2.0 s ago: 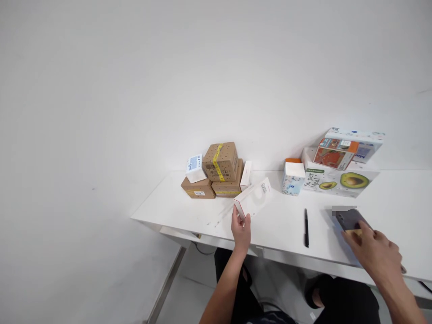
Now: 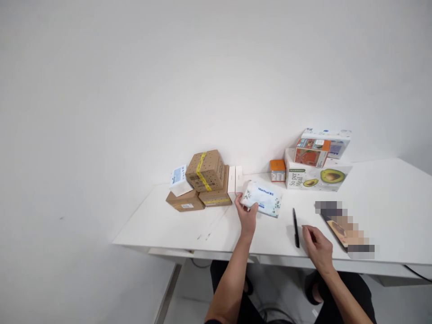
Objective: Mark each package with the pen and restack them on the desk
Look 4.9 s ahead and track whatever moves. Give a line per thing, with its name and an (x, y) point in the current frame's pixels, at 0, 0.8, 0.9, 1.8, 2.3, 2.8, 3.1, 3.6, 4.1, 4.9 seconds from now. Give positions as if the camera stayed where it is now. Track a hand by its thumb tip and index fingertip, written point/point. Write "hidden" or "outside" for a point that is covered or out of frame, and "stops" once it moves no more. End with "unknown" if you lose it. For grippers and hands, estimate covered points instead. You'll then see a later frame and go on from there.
black pen: (296, 228) (296, 228) (296, 228) (296, 228) (296, 228) (296, 228) (296, 228) (296, 228) (295, 228) (304, 226)
white and blue tissue pack: (263, 199) (263, 237) (260, 236) (267, 238) (258, 228) (261, 225) (266, 227) (259, 234) (264, 236) (266, 229)
left hand: (255, 203)/(242, 194) (249, 245)/(239, 226) (254, 246)/(242, 228) (269, 255)/(251, 226) (264, 265)/(268, 246) (245, 233)/(242, 223) (250, 245)/(246, 232) (253, 246)/(253, 235) (261, 252)/(260, 238) (265, 244)/(269, 234)
right hand: (304, 230)/(303, 231) (277, 249)/(280, 224) (276, 250)/(277, 227) (275, 238)/(275, 226) (276, 236)/(275, 226) (276, 233)/(276, 220) (280, 237)/(282, 226) (269, 247)/(269, 239) (293, 226)/(297, 217) (298, 214)/(294, 219)

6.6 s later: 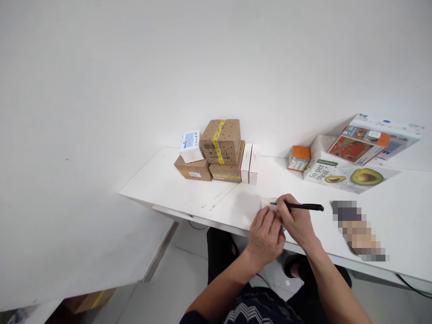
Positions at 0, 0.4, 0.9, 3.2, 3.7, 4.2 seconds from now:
smartphone: (358, 230) (358, 230) (358, 230) (292, 254) (291, 250) (302, 249)
black pen: (297, 205) (328, 211) (298, 214) (304, 224) stops
right hand: (278, 200)/(278, 207) (314, 198)/(308, 196) (305, 212)/(295, 200) (302, 234)/(290, 242) (296, 231)/(273, 223) (309, 231)/(281, 221)

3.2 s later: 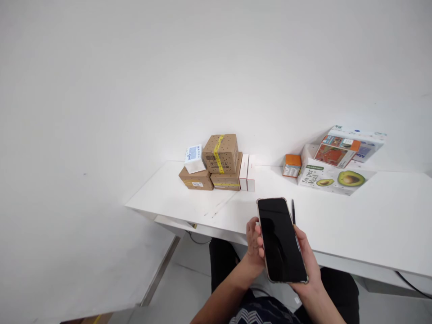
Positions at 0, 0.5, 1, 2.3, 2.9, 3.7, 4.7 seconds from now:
smartphone: (281, 239) (282, 238) (291, 238) (349, 227) (351, 229) stops
white and blue tissue pack: hidden hidden hidden (271, 217) (271, 218) (250, 158) (250, 158)
small orange and green box: (292, 166) (292, 166) (292, 166) (292, 166) (292, 166) (292, 166) (274, 193)
right hand: (290, 226)/(281, 233) (287, 225)/(267, 219) (298, 224)/(275, 217) (338, 223)/(345, 216) (279, 241)/(282, 214) (266, 165)/(265, 166) (274, 196)/(275, 187)

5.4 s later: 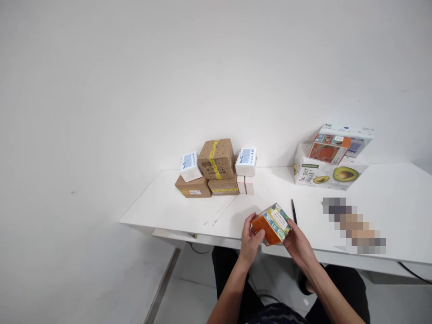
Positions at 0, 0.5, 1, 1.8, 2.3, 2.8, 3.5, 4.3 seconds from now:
left hand: (261, 228)/(256, 214) (253, 216)/(255, 215) (254, 220)/(255, 212) (267, 228)/(261, 213) (250, 212)/(249, 209) (260, 221)/(257, 223) (260, 219)/(260, 225) (267, 220)/(262, 213)
right hand: (286, 217)/(279, 216) (280, 230)/(276, 220) (283, 226)/(280, 216) (284, 222)/(285, 210) (274, 229)/(273, 215) (277, 212)/(278, 210) (279, 214)/(279, 208) (280, 213)/(275, 206)

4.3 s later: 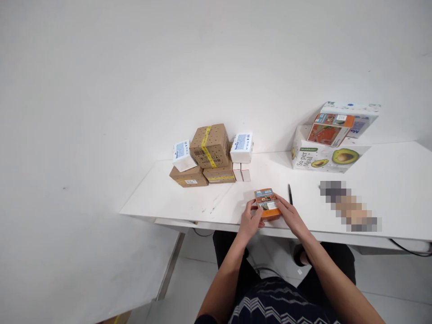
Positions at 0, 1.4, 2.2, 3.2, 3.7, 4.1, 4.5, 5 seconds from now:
black pen: (290, 196) (290, 196) (289, 200) (299, 205) (281, 199) (272, 198) stops
left hand: (262, 207)/(257, 200) (266, 218)/(265, 203) (274, 213)/(264, 199) (255, 198)/(255, 190) (259, 211)/(258, 205) (260, 212)/(262, 206) stops
right hand: (275, 200)/(271, 193) (279, 214)/(276, 205) (291, 202)/(288, 192) (292, 196)/(295, 200) (270, 196)/(272, 199) (267, 198)/(268, 202) stops

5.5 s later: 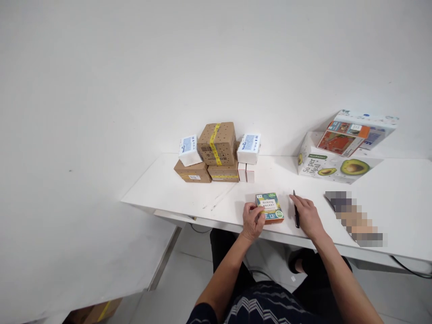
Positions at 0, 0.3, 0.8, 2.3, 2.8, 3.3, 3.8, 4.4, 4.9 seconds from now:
smartphone: (352, 219) (352, 219) (353, 217) (277, 227) (277, 224) (284, 224) (350, 223) (355, 215) (355, 215)
small orange and green box: (269, 208) (270, 207) (270, 207) hidden hidden (261, 200) (269, 204) (269, 163) (268, 166)
right hand: (299, 207)/(290, 196) (295, 207)/(282, 195) (333, 211)/(353, 205) (281, 215)/(262, 210) (280, 213)/(262, 208) (289, 213)/(271, 209) (335, 220)/(342, 212) (340, 179)/(349, 168) (320, 133)/(339, 128)

